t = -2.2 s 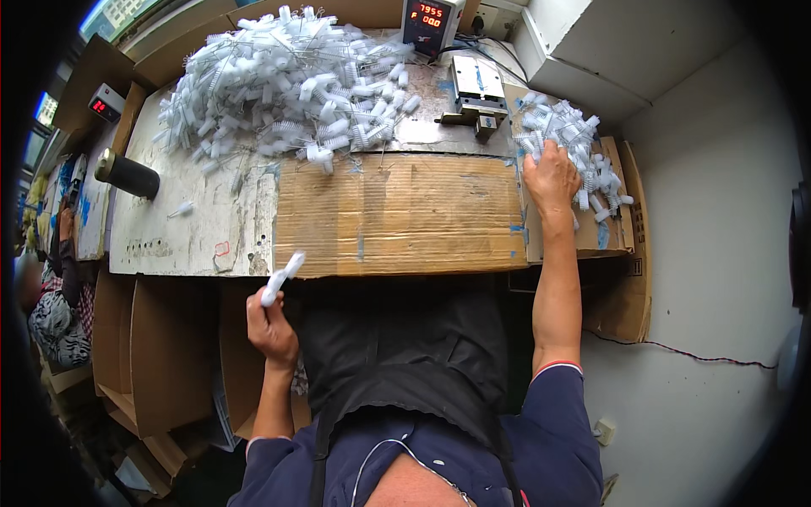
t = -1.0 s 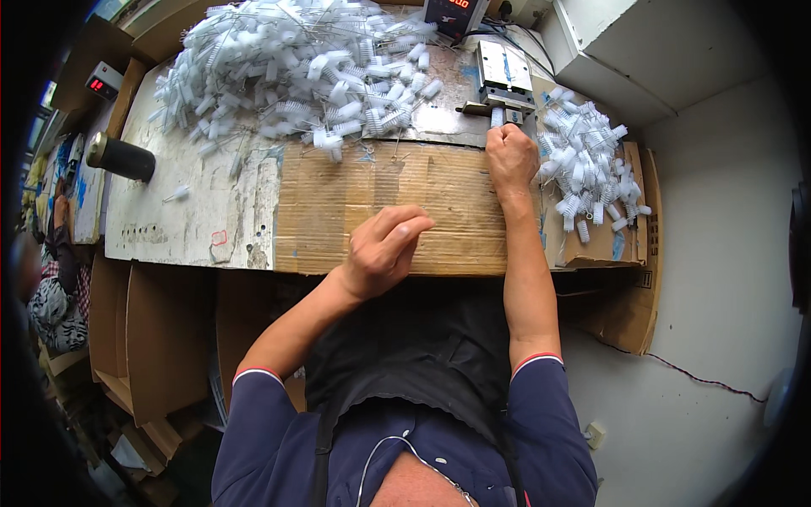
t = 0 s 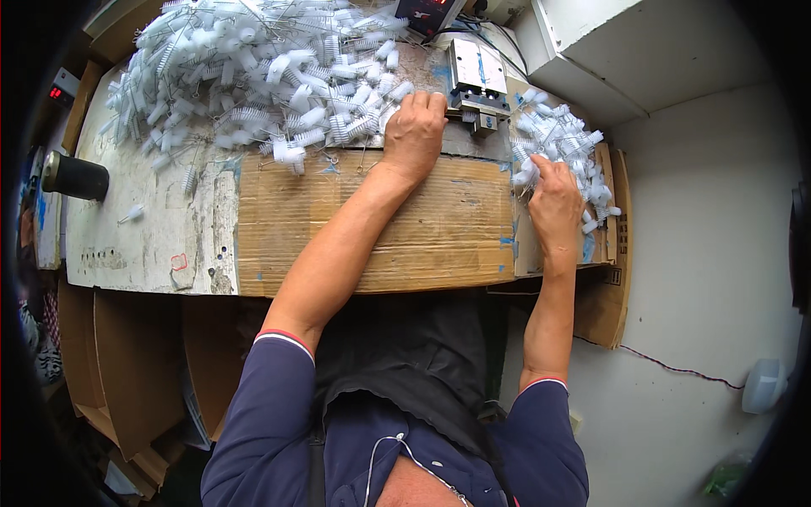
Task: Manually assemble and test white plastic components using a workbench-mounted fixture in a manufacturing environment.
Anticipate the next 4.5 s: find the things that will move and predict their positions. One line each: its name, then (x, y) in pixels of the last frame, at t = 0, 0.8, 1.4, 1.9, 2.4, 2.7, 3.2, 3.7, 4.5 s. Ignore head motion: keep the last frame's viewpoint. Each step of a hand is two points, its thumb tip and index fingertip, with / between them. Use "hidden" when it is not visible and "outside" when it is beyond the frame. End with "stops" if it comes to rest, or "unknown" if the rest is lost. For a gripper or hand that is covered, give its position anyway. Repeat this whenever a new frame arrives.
small white wire brush: hidden hidden (433, 76) (433, 76) (451, 92) hidden hidden hidden hidden
small white wire brush: hidden (452, 164) (441, 147) (471, 123) (470, 118) hidden hidden hidden hidden
left hand: (443, 114)/(441, 109) (420, 111)/(428, 100) (429, 101)/(424, 94) (425, 100)/(428, 94) (430, 109)/(436, 100) (429, 114)/(442, 104) (434, 115)/(444, 105) (439, 125)/(442, 119) (433, 113)/(434, 107)
right hand: (544, 176)/(537, 159) (468, 171)/(468, 155) (457, 170)/(465, 171) (472, 141)/(472, 150) (469, 136)/(472, 147) (516, 162)/(520, 169) (524, 180)/(532, 184) (585, 181)/(577, 188) (475, 204)/(476, 213)

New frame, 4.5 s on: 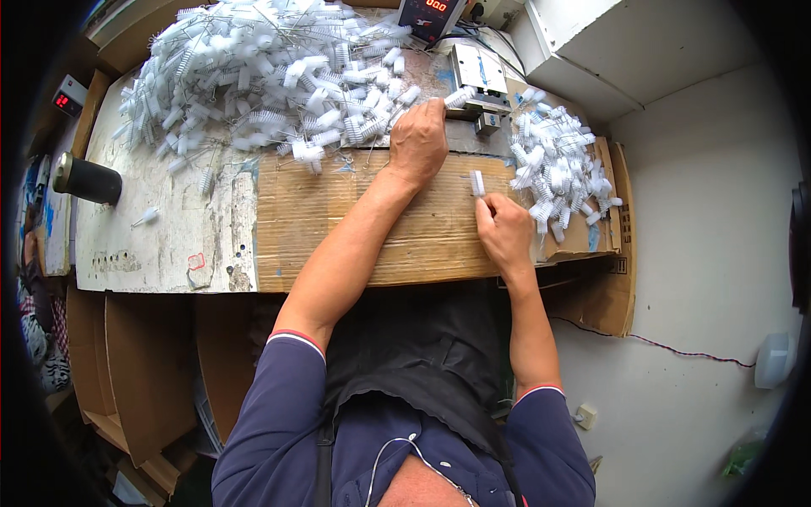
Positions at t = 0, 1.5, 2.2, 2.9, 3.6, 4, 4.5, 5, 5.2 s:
bunch of white bristle brushes: (457, 98) (465, 105) (465, 116) (462, 103) (439, 88) (446, 95) (462, 106) (469, 122) (473, 127)
small white wire brush: hidden hidden (518, 167) (514, 184) (474, 124) (476, 118) hidden hidden hidden
small white wire brush: hidden hidden hidden hidden hidden hidden hidden (517, 142) (502, 153)
left hand: (440, 114)/(440, 108) (441, 114)/(449, 104) (439, 118)/(449, 108) (442, 120)/(440, 119) (430, 102)/(430, 101) (429, 109)/(429, 98) (441, 113)/(446, 104) (441, 124)/(454, 113) (445, 129)/(452, 122)
right hand: (483, 198)/(485, 207) (516, 162)/(519, 166) (531, 177)/(533, 182) (498, 201)/(508, 212) (471, 144)/(473, 152) (472, 136)/(474, 147) (520, 167)/(526, 167) (517, 173)/(522, 172) (507, 182)/(521, 173)

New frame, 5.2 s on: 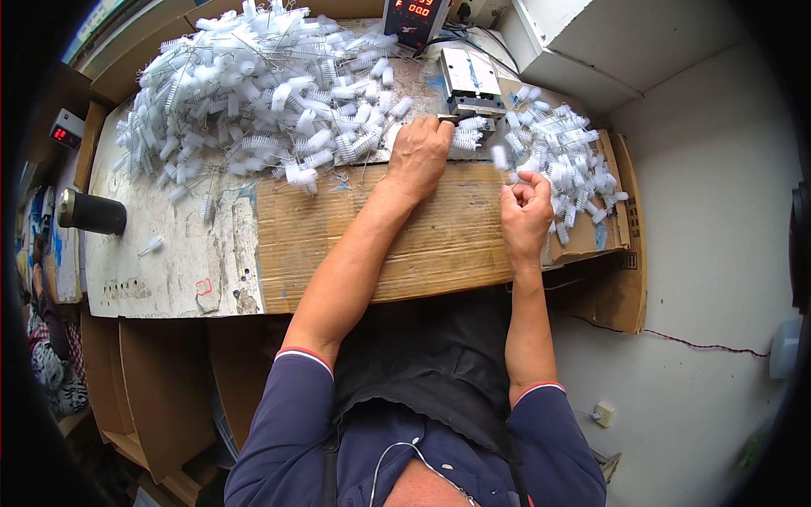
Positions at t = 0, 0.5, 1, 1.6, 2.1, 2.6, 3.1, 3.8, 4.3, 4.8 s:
bunch of white bristle brushes: (468, 133) (439, 101) (434, 101) (437, 104) (458, 116) (459, 126) (442, 109) (458, 120) (470, 127) (435, 99)
small white wire brush: (499, 157) (499, 158) (470, 127) (468, 122) hidden hidden hidden hidden hidden hidden
small white wire brush: hidden (458, 193) (456, 206) (456, 206) (462, 197) (470, 146) (468, 128) hidden hidden hidden
small white wire brush: hidden hidden hidden hidden hidden hidden hidden (511, 121) (512, 122) (473, 137)
left hand: (439, 137)/(446, 129) (428, 120)/(426, 111) (427, 115)/(422, 112) (426, 117)/(423, 104) (431, 126)/(437, 116) (433, 134)/(438, 126) (418, 124)/(424, 112) (430, 127)/(438, 117) (436, 135)/(445, 126) (425, 123)/(419, 110)
right hand: (507, 186)/(521, 176) (504, 186)/(508, 182) (474, 150)/(479, 161) (470, 142)/(477, 155) (479, 208)/(486, 207) (474, 165)/(478, 170) (473, 144)/(475, 152) (511, 139)/(515, 144) (516, 135)/(524, 137) (480, 158)/(484, 164)

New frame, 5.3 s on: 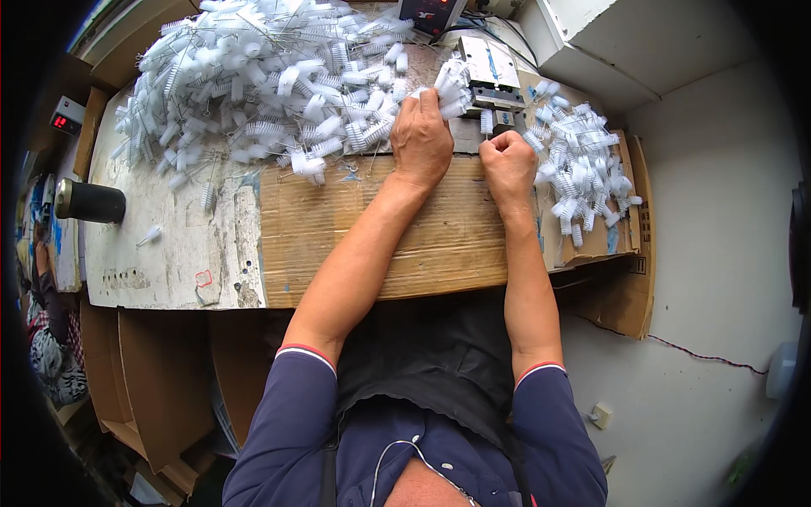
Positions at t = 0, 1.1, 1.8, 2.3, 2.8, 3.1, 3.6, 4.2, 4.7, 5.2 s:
bunch of white bristle brushes: (451, 89) (483, 115) (482, 121) (473, 100) (439, 83) (439, 82) (436, 83) (439, 83) (471, 105) (474, 108)
small white wire brush: hidden hidden hidden (551, 77) (463, 131) (461, 148) (465, 143) (487, 119) hidden hidden
left hand: (435, 112)/(436, 96) (449, 123)/(459, 110) (450, 129)/(454, 125) (445, 121)/(449, 113) (435, 110)/(427, 101) (440, 113)/(428, 101) (441, 113)/(430, 102) (441, 112)/(432, 102) (443, 116)/(448, 105) (443, 118)/(453, 102)
right hand: (488, 140)/(492, 149) (532, 158)/(538, 149) (532, 92)/(548, 82) (552, 86)/(558, 76) (502, 144)/(505, 152) (461, 145)/(477, 156) (464, 154)/(476, 162) (490, 128)/(493, 141) (500, 126)/(503, 136) (535, 88)/(540, 92)

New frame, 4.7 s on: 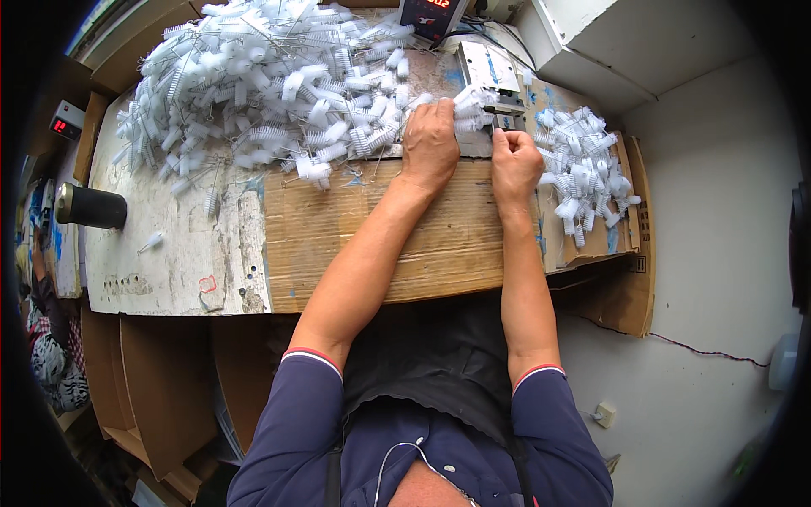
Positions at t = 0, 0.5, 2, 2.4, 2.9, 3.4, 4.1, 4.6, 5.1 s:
bunch of white bristle brushes: (471, 109) (475, 112) (448, 99) (455, 102) (457, 106) (455, 105) (464, 112) (447, 112) (445, 127)
small white wire brush: (527, 76) (529, 78) (490, 126) (489, 123) (487, 123) (487, 122) hidden hidden hidden
left hand: (444, 120)/(449, 109) (444, 122)/(454, 107) (436, 122)/(426, 105) (434, 121)/(432, 101) (433, 124)/(439, 103) (430, 124)/(437, 103) (440, 119)/(445, 107) (422, 128)/(431, 105) (443, 151)/(450, 152)
right hand: (500, 129)/(503, 140) (533, 91)/(538, 95) (491, 139)/(491, 147) (490, 135)/(490, 145) (485, 129)/(489, 142) (484, 127)/(488, 140) (481, 128)/(485, 141) (506, 121)/(496, 132) (499, 118)/(482, 115)

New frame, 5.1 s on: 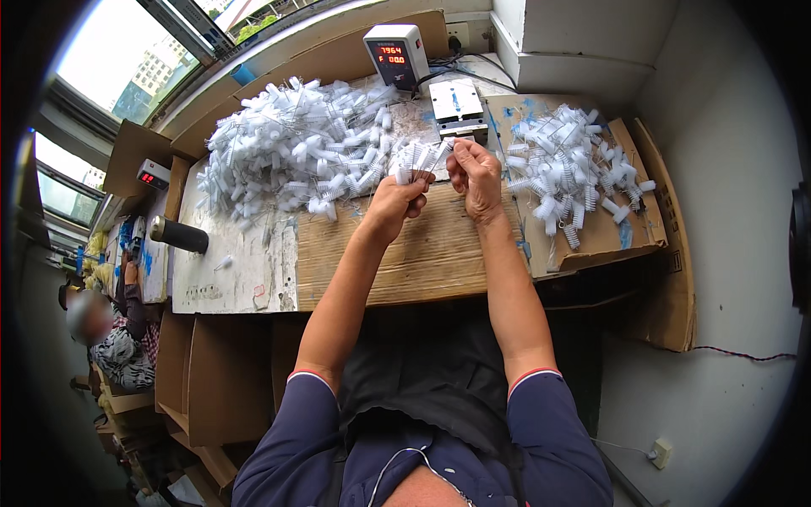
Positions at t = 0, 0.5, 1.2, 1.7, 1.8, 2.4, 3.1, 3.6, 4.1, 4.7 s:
bunch of white bristle brushes: (418, 161) (405, 178) (394, 187) (300, 369) (304, 379) hidden hidden hidden hidden hidden
small pile of white brushes: (569, 166) (569, 166) (569, 166) (569, 166) (569, 166) (570, 158) (552, 159) (569, 152) (566, 154) (558, 158)
left hand: (423, 181)/(432, 180) (416, 198)/(425, 194) (410, 203)/(418, 205) (314, 375)/(317, 374) (318, 383)/(316, 381) (332, 359)/(330, 354) (329, 351)/(327, 344) (336, 338)/(334, 332) (352, 328)/(350, 321) (363, 327)/(361, 318)
right hand: (461, 141)/(449, 143) (432, 163)/(429, 161) (418, 170)/(425, 176) (419, 170)/(424, 180) (418, 169)/(422, 179) (629, 173)/(647, 159) (597, 165)/(607, 152) (516, 193)/(517, 150) (521, 197)/(515, 153) (552, 139)/(559, 125)

